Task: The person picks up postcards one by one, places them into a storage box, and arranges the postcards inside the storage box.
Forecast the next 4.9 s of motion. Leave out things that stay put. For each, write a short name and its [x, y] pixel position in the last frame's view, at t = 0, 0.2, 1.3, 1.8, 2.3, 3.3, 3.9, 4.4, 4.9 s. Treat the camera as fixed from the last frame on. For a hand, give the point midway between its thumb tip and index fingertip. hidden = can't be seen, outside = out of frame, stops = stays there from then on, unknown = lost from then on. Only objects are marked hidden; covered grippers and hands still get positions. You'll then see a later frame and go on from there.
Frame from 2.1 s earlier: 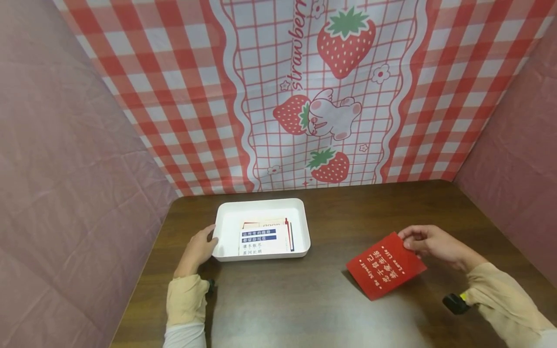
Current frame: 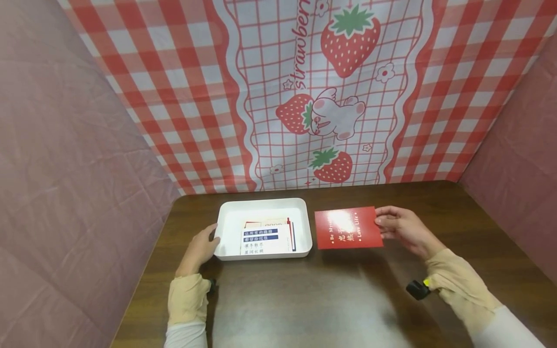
red postcard with gold lettering: [349, 228] [347, 227] [331, 220] [317, 219] [307, 221] [281, 231] [276, 233] [268, 238] [268, 237]
right hand: [378, 216] [375, 215] [360, 209] [346, 208] [334, 209] [308, 218] [299, 220] [292, 227] [292, 226]

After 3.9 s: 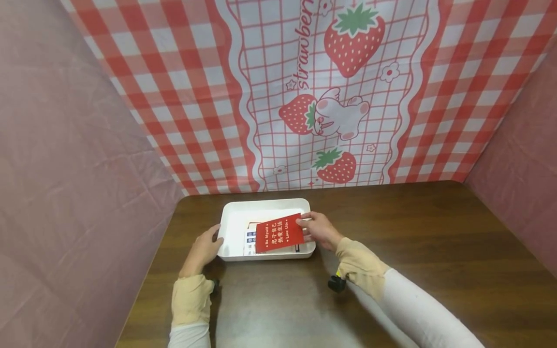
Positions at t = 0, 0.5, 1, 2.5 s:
right hand: [303, 221] [296, 228] [295, 227] [340, 216]

